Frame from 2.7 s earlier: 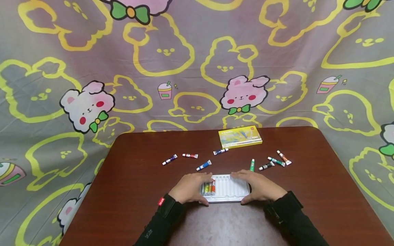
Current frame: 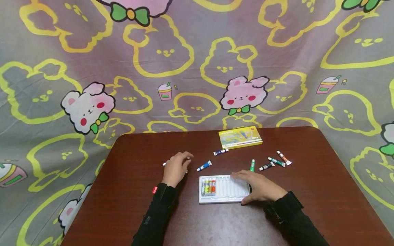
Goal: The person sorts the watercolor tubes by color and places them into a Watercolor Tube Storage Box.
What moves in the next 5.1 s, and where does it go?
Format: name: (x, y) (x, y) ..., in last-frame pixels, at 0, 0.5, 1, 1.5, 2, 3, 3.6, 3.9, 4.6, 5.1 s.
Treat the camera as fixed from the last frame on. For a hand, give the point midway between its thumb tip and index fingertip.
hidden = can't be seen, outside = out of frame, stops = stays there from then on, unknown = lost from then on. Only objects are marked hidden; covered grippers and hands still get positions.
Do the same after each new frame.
red paint tube: (187, 159) (206, 168) (212, 178) (215, 181) (217, 185) stops
purple paint tube: (165, 163) (165, 163) (165, 163) (165, 163) (165, 163) (165, 163) (165, 163) (165, 163) (171, 164) (175, 165)
left hand: (184, 157) (200, 166) (206, 175) (210, 178) (211, 182) (212, 182) (213, 182) (212, 182) (175, 158) (168, 164)

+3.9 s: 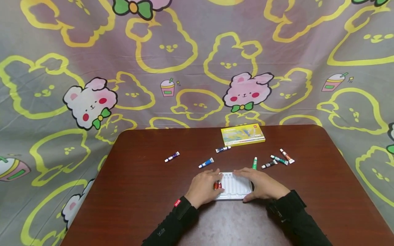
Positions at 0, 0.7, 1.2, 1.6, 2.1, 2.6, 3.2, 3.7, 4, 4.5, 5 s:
purple paint tube: (172, 156) (175, 160) (177, 162) (183, 165) (185, 158) (183, 151) (183, 151) (186, 154) (197, 160) (221, 180) (223, 184)
left hand: (214, 180) (177, 155) (170, 161) (173, 165) (178, 158) (176, 145) (178, 148) (182, 150) (193, 157) (217, 175) (218, 179)

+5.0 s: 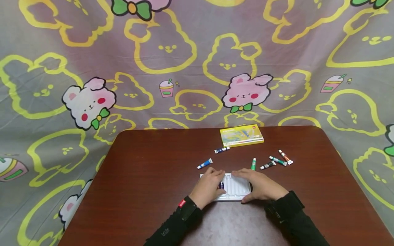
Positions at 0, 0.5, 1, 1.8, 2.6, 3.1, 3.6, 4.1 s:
blue paint tube: (205, 164) (205, 164) (205, 164) (205, 164) (205, 164) (202, 166) (196, 166) (191, 159)
left hand: (217, 179) (216, 180) (217, 181) (208, 185) (206, 179) (195, 169) (188, 166) (185, 158)

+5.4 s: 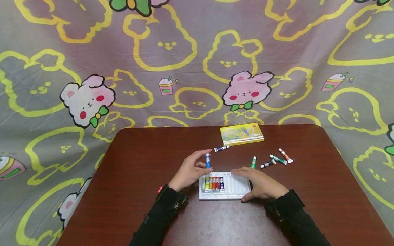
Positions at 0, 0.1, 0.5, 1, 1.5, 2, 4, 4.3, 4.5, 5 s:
blue paint tube: (208, 161) (209, 162) (220, 175) (225, 182) stops
navy blue paint tube: (222, 148) (222, 148) (222, 148) (222, 148) (222, 148) (222, 148) (225, 154) (234, 155) (235, 157) (233, 151)
left hand: (203, 159) (205, 161) (215, 172) (218, 177) (219, 178) (218, 178) (205, 184) stops
right hand: (226, 183) (226, 183) (226, 183) (226, 183) (226, 183) (226, 183) (213, 156) (223, 158) (225, 156) (221, 151)

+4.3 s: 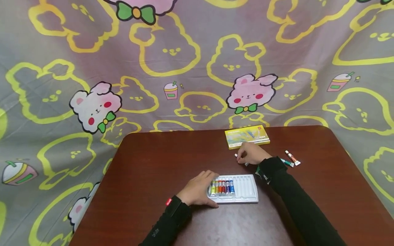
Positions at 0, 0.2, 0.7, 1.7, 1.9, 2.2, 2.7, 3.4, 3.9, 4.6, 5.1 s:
navy blue paint tube: (239, 158) (241, 160) (238, 153) (238, 178) (237, 183) (236, 185) stops
right hand: (229, 161) (230, 159) (226, 154) (226, 175) (225, 181) (223, 183) (223, 182) (224, 182) (232, 172) (246, 169) (245, 169)

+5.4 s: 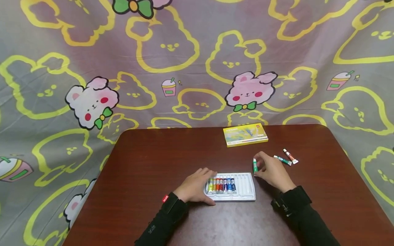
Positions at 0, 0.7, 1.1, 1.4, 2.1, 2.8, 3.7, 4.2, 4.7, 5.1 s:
light green paint tube: (255, 166) (249, 162) (244, 167) (241, 177) (238, 183) stops
dark green paint tube: (283, 161) (283, 161) (283, 161) (283, 161) (283, 161) (283, 161) (279, 162) (278, 157) (274, 153) (269, 152)
right hand: (243, 165) (238, 161) (233, 166) (229, 176) (227, 182) (227, 183) (267, 160) (266, 156) (258, 152) (256, 151)

